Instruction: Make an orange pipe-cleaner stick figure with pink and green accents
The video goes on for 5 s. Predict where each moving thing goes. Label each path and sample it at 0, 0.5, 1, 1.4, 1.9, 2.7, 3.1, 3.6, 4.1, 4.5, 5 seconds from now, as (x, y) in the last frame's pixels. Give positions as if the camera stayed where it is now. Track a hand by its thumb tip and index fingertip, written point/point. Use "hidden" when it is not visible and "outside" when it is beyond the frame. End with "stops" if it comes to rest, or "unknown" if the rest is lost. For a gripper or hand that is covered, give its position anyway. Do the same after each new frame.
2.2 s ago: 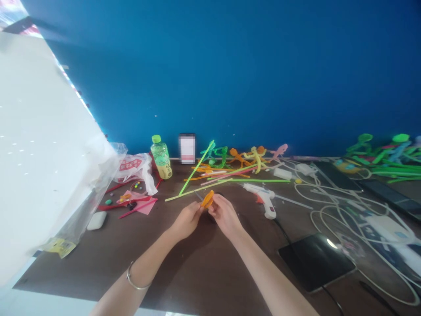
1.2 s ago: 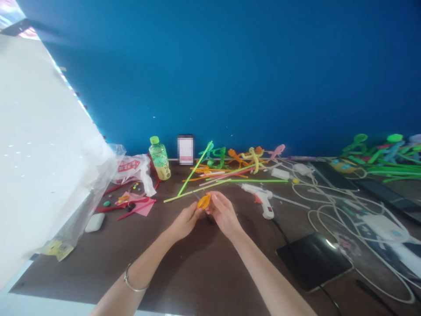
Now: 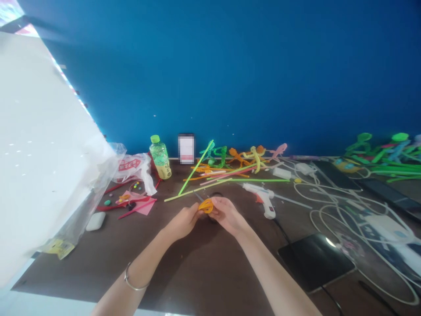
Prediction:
left hand: (200, 212)/(197, 216) (201, 212)/(200, 216) (202, 213)/(200, 193) (202, 212)/(202, 196) (200, 207)/(202, 215) (197, 209)/(194, 212) (197, 210)/(194, 213) (196, 209)/(193, 213) (196, 209)/(193, 212) (198, 207)/(199, 214) (200, 205)/(202, 216)
right hand: (212, 200)/(211, 206) (213, 198)/(212, 205) (210, 197)/(211, 206) (209, 197)/(206, 199) (210, 197)/(208, 201) (208, 198)/(206, 202) (208, 198)/(207, 206) (208, 198)/(207, 203) (207, 198)/(205, 205) (210, 197)/(209, 200) (204, 206)/(205, 207)

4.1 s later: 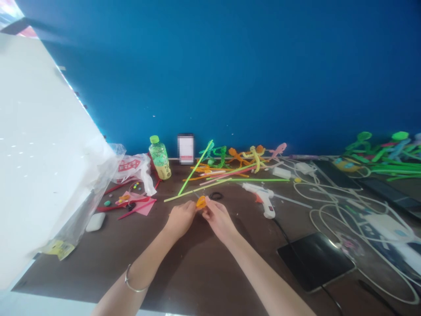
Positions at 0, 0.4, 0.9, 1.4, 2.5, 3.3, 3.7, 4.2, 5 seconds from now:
left hand: (196, 209)/(193, 212) (198, 207)/(199, 214) (200, 205)/(202, 216) (198, 205)/(195, 217) (202, 206)/(202, 216) (198, 208)/(198, 217) (197, 208)/(193, 219) (196, 209)/(196, 216) (199, 211)/(203, 197)
right hand: (207, 198)/(205, 205) (210, 197)/(208, 200) (204, 206)/(205, 207) (204, 206)/(206, 201) (207, 203)/(208, 205) (205, 208)/(208, 213) (204, 211)/(205, 205) (207, 211)/(208, 214) (206, 205)/(204, 208)

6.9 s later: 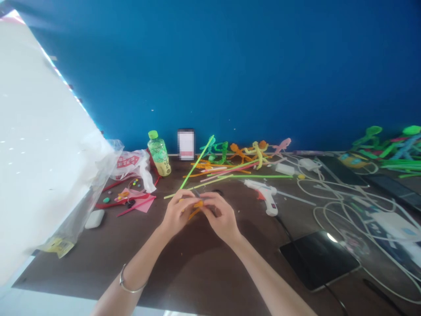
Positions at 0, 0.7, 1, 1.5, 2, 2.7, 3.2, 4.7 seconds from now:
left hand: (193, 203)/(198, 200) (195, 206)/(200, 201) (195, 207)/(198, 206) (198, 204)/(202, 206) (201, 205)/(203, 209) (199, 204)/(200, 200) (205, 208)/(205, 202) (197, 204)/(197, 210)

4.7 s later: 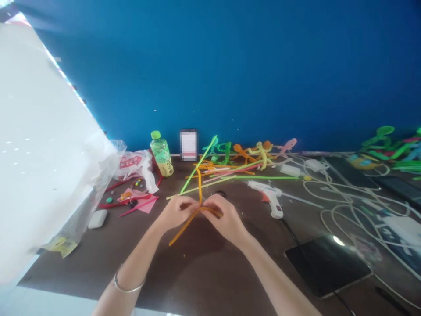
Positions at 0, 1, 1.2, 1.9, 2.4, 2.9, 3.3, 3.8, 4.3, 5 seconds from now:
looped orange pipe-cleaner figure: (201, 208) (202, 210) (204, 210) (203, 202) (209, 200) (208, 199) (208, 199) (199, 195) (187, 195) (181, 190)
left hand: (200, 206)/(200, 212) (199, 206)/(203, 204) (200, 207)/(203, 204) (202, 210)/(207, 200) (202, 207)/(210, 197) (203, 204)/(208, 194) (203, 205)/(205, 194) (197, 198)/(201, 202) (187, 189)/(188, 198) (181, 186)/(181, 195)
right hand: (205, 209)/(202, 206) (207, 212)/(206, 209) (203, 214)/(204, 212) (208, 204)/(207, 202) (208, 203)/(208, 202) (211, 203)/(217, 198) (216, 198)/(217, 194) (217, 196)/(214, 193) (210, 199)/(206, 201) (219, 163)/(214, 164)

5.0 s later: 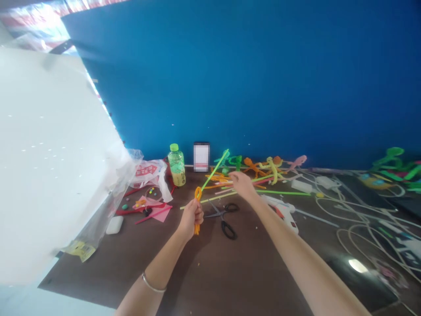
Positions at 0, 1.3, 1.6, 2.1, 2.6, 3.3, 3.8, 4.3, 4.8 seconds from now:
looped orange pipe-cleaner figure: (197, 202) (199, 197) (203, 200) (205, 202) (204, 203) (206, 208) (206, 208) (210, 205) (209, 204)
long orange pipe cleaner: hidden (239, 214) (240, 218) (243, 222) (242, 224) (245, 226) (245, 225) stops
left hand: (198, 198)/(197, 207) (198, 201)/(201, 209) (201, 204)/(202, 213) (199, 204)/(202, 214) (197, 200)/(197, 213) (205, 206)/(199, 219) (207, 205)/(201, 217) (207, 205)/(207, 214) (208, 206)/(207, 212)
right hand: (232, 177)/(226, 177) (207, 200)/(205, 201) (208, 207)/(206, 204) (210, 211)/(207, 207) (210, 211)/(206, 210) (208, 212)/(203, 207) (210, 211)/(207, 209) (213, 208)/(211, 207) (213, 208)/(211, 207)

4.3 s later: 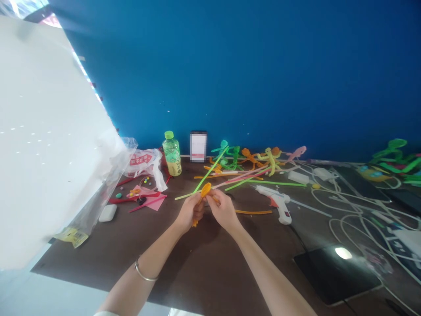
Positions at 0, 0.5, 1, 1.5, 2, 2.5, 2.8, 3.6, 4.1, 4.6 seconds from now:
long orange pipe cleaner: (238, 212) (237, 211) (237, 210) (238, 210) (238, 206) (234, 217) (239, 234) (226, 255) (243, 229) (243, 225)
left hand: (201, 193)/(201, 202) (202, 194)/(201, 200) (200, 193)/(200, 197) (200, 191)/(199, 199) (199, 191)/(195, 201) (198, 193)/(198, 200) (202, 197)/(202, 192) (202, 198)/(203, 200) (199, 195)/(203, 197) (200, 195)/(204, 196)

